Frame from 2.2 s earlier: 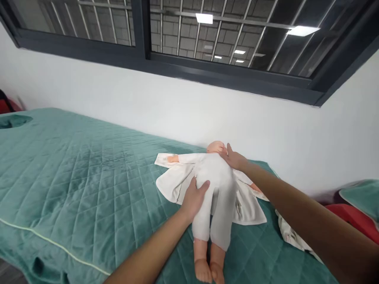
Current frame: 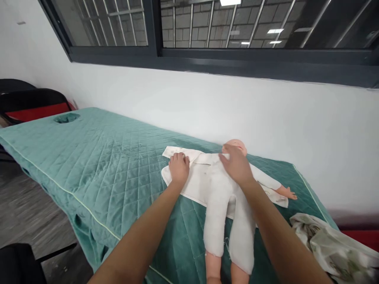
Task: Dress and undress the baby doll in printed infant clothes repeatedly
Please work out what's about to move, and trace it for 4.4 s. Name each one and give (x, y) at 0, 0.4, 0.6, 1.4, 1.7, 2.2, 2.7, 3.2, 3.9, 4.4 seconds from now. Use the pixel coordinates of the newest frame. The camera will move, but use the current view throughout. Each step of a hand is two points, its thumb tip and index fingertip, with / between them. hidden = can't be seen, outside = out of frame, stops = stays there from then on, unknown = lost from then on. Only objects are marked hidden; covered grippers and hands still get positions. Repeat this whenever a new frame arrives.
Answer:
baby doll: (229, 183) (230, 183) (227, 181) (211, 178) stops
printed infant shirt: (198, 177) (197, 177) (196, 177) (202, 165) (205, 172) (203, 170) (203, 172) (203, 170) (203, 166) (201, 172)
left hand: (186, 157)/(185, 156) (190, 159)/(187, 162) (197, 157)/(194, 159) (220, 162)/(217, 161) (221, 192)/(222, 193) (185, 186)/(189, 179) (178, 191)/(184, 188) (221, 155)/(218, 153) (220, 165)/(229, 162) (184, 192)/(185, 183)
right hand: (222, 156)/(224, 147) (256, 174)/(256, 173) (255, 174)/(252, 173) (229, 175)/(229, 164) (229, 176)/(229, 164) (231, 176)/(230, 166) (231, 176)/(229, 166) stops

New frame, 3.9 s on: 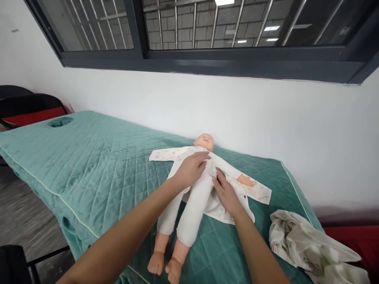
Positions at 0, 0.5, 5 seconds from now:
printed infant shirt: (187, 164) (187, 170) (208, 167)
left hand: (201, 162)/(210, 159) (167, 190)/(169, 182) (214, 149)/(208, 155)
right hand: (213, 177)/(213, 166) (214, 176)/(215, 166) (205, 185)/(205, 165)

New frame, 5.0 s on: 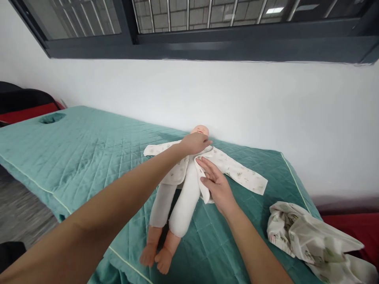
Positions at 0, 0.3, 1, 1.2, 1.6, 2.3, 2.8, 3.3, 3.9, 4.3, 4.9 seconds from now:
printed infant shirt: (204, 160) (202, 163) (198, 162) (195, 163) (195, 159) (189, 164) (191, 165) (187, 165) (200, 162) (206, 166) (209, 168)
left hand: (211, 141)/(205, 147) (209, 160)/(206, 154) (198, 140)/(197, 141) (195, 143)/(196, 142) (185, 145)/(191, 141) (163, 185)/(169, 172) (159, 180)/(164, 175) (157, 182)/(164, 175) (157, 162)/(159, 168) (147, 160)/(150, 165) (148, 162)/(144, 159)
right hand: (200, 178)/(201, 158) (199, 177)/(197, 160) (193, 186)/(190, 187) (184, 191)/(178, 189) (185, 188)/(182, 176) (203, 199)/(211, 182) (211, 198)/(218, 190) (207, 196)/(206, 181) (212, 180)/(210, 178) (217, 186)/(216, 184) (221, 210)/(221, 212)

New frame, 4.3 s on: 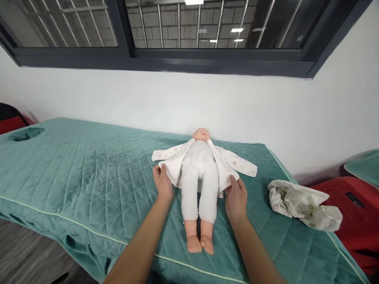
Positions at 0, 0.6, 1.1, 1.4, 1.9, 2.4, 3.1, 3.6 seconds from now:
printed infant shirt: (218, 161) (221, 162) (221, 162) (221, 161) (220, 161) (227, 167) stops
printed infant pants: (303, 204) (303, 204) (303, 204) (303, 204) (303, 204) (303, 204) (273, 217) (198, 251)
left hand: (163, 164)/(165, 168) (163, 166)/(157, 163) (179, 172)/(175, 162) (177, 171)/(176, 167) (180, 171)/(182, 170) (171, 167)/(174, 173) (179, 210)/(180, 220) (240, 246)/(190, 122)
right hand: (230, 175)/(228, 175) (238, 193)/(237, 195) (220, 185)/(230, 175) (225, 177)/(232, 173) (220, 182)/(216, 178) (234, 195)/(231, 191) unknown

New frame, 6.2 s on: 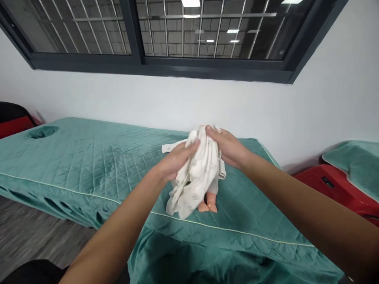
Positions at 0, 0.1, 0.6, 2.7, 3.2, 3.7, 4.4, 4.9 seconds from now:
baby doll: (211, 188) (211, 188) (211, 188) (206, 157) (203, 154) stops
printed infant pants: (197, 171) (203, 173) (207, 177) (209, 203) (207, 178) (197, 176) (198, 171) (197, 176)
left hand: (204, 143)/(211, 146) (211, 172)/(213, 160) (210, 155)/(215, 160) (222, 183)/(221, 182) (221, 162)/(218, 162) (198, 162)/(196, 163) (195, 172)/(197, 163) (195, 168)/(195, 165)
right hand: (205, 129)/(198, 138) (212, 120)/(200, 133) (202, 141)/(199, 144) (225, 190)/(220, 183) (224, 170)/(222, 166) (211, 178)/(207, 169) (203, 161)/(204, 163) (198, 163)/(199, 164)

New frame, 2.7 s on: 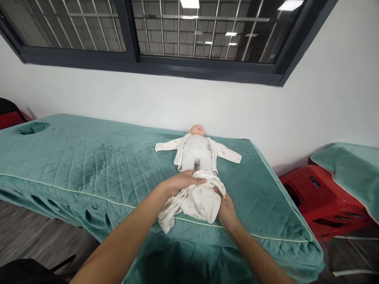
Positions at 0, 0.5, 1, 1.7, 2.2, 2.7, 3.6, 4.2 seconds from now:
printed infant pants: (194, 199) (195, 179) (186, 182) (187, 179) (187, 182) (191, 181) stops
left hand: (209, 180)/(209, 180) (210, 160)/(208, 160) (188, 160)/(187, 161) (184, 170)/(188, 161) (185, 166)/(186, 163) (188, 168)/(189, 164) (192, 167)/(193, 166) (190, 165)/(191, 163)
right hand: (213, 188)/(210, 181) (214, 168)/(212, 165) (201, 175)/(197, 167) (193, 159)/(194, 162) (188, 161)/(190, 162) (191, 162)/(188, 162) (191, 162)/(188, 161) (190, 172)/(185, 166)

